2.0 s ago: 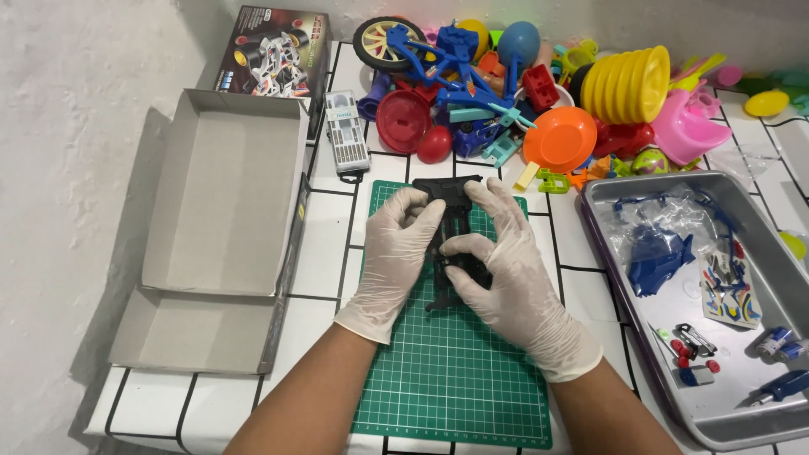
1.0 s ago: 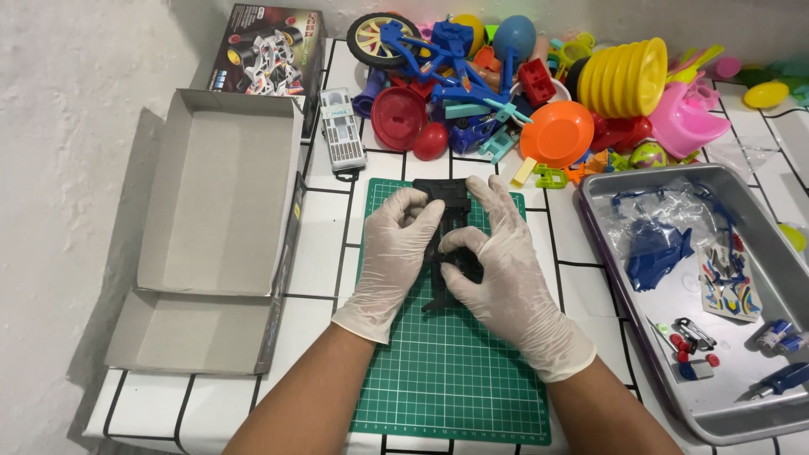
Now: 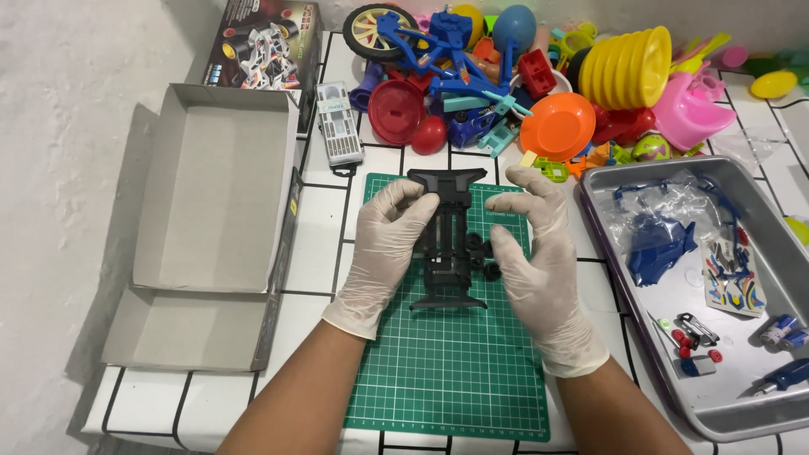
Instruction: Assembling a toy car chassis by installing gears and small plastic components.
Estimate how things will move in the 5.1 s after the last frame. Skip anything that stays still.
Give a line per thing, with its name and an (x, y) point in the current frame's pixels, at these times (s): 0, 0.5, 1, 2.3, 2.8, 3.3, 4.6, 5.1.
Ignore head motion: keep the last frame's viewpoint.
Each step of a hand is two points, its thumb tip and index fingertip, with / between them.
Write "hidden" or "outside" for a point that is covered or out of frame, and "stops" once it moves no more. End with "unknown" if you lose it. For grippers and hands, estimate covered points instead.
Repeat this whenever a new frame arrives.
black toy car chassis: (446, 238) (444, 236) (446, 246) (449, 254) (446, 251) (444, 249) (437, 229) (447, 232)
left hand: (437, 195)/(434, 201) (434, 196)/(433, 201) (447, 213)/(441, 221) (450, 217)/(444, 232) (447, 212)/(445, 223) (446, 209)/(442, 217) (425, 189)/(423, 192) (433, 195)/(431, 194)
right hand: (497, 228)/(491, 206) (457, 248)/(449, 240) (444, 266)/(443, 262) (444, 277)/(446, 262) (440, 277)/(440, 259) (446, 273)/(438, 258) (463, 243)/(476, 180) (437, 264)/(467, 174)

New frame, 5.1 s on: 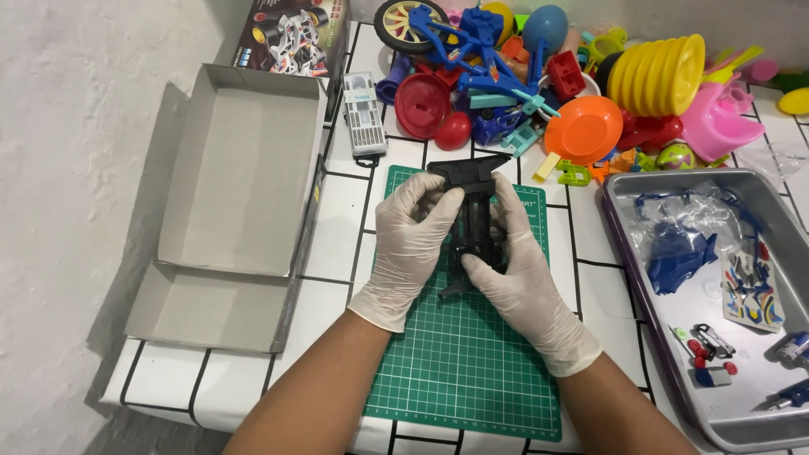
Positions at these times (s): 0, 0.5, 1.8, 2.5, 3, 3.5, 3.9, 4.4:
black toy car chassis: (471, 227) (473, 227) (468, 224) (478, 215) (479, 216) (473, 216) (465, 214) (462, 211)
left hand: (461, 189)/(459, 188) (464, 190)/(462, 189) (455, 186)/(451, 185) (487, 200)/(486, 211) (481, 197)/(483, 219) (477, 190)/(477, 213) (470, 191)/(469, 205) (450, 189)/(446, 216)
right hand: (460, 258)/(496, 170) (462, 257)/(491, 172) (492, 225)/(480, 203) (498, 219)/(491, 220) (501, 220)/(493, 222) (532, 200)/(515, 201) (548, 196)/(532, 190) (749, 346)/(722, 319)

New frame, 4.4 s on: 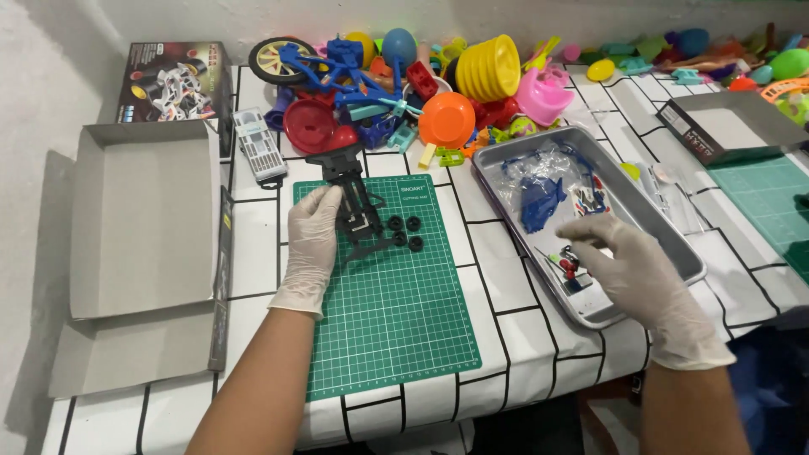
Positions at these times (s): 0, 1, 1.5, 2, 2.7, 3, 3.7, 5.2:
small silver motor with blue cap: (578, 283) (536, 263) (448, 265) (475, 267) (608, 281) (601, 285) (603, 275) (602, 268)
left hand: (340, 187)/(341, 210) (338, 188)/(331, 217) (348, 194)/(352, 204) (343, 192)/(349, 203) (348, 189)/(351, 210) (347, 190)/(354, 204) (348, 190)/(356, 202) (336, 188)/(322, 219)
right hand: (574, 245)/(557, 233) (541, 277)/(531, 252) (454, 261)/(452, 249) (485, 265)/(465, 248) (605, 286)/(592, 273) (601, 288)/(586, 257) (598, 276)/(588, 264) (592, 276)/(588, 265)

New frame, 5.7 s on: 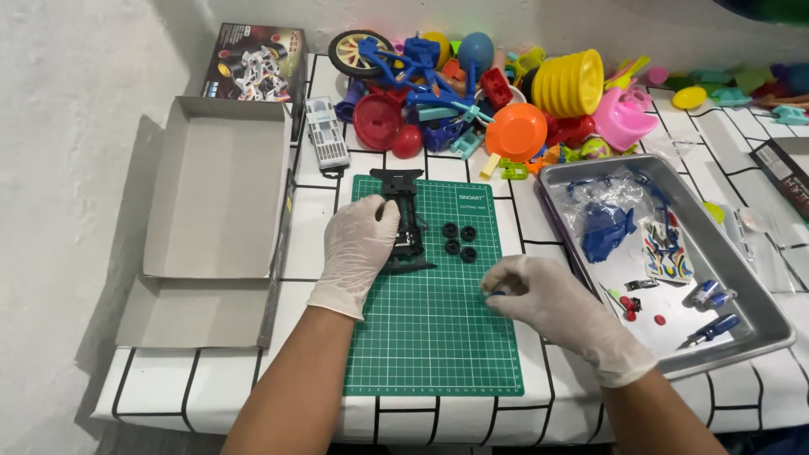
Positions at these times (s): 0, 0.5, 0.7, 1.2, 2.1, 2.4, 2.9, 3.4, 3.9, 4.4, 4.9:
black toy car chassis: (403, 221) (389, 225) (391, 226) (401, 224) (396, 202) stops
small silver motor with blue cap: (498, 293) (457, 277) (457, 268) (458, 245) (464, 225) (462, 225) (462, 222) (461, 224) (461, 233) (460, 240) (454, 274)
left hand: (396, 206)/(388, 221) (386, 211)/(380, 229) (388, 214)/(380, 228) (399, 196)/(390, 198) (451, 229)/(464, 211) (449, 231)/(464, 217) (459, 227)/(460, 218) (457, 227)/(460, 219) (451, 226)/(466, 226) (433, 211)/(438, 202) (435, 214)/(438, 209)
right hand: (485, 314)/(477, 298) (455, 293)/(448, 289) (456, 293)/(449, 285) (456, 247)/(452, 223) (468, 222)/(466, 196) (462, 236)/(461, 208) (459, 239)/(460, 215) (466, 232)/(461, 214) (462, 242)/(459, 216) (452, 255)/(453, 232) (451, 289)/(451, 260)

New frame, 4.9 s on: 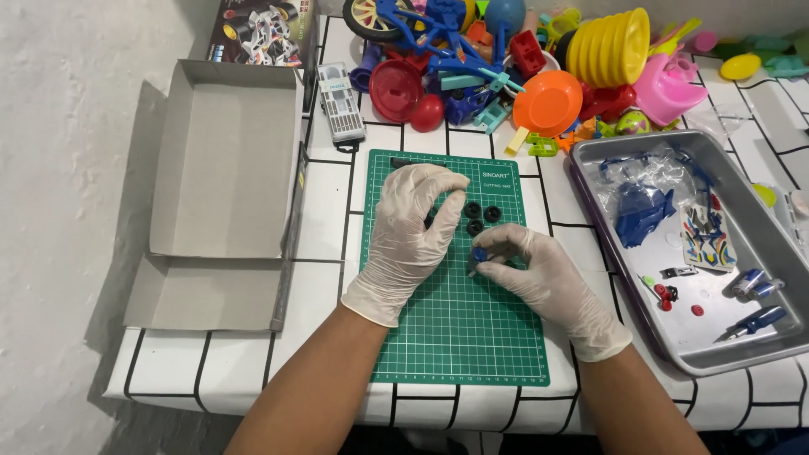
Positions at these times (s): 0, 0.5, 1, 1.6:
right hand: (474, 273)/(474, 242) (478, 284)/(476, 255) (482, 279)/(481, 250) (492, 269)/(488, 247)

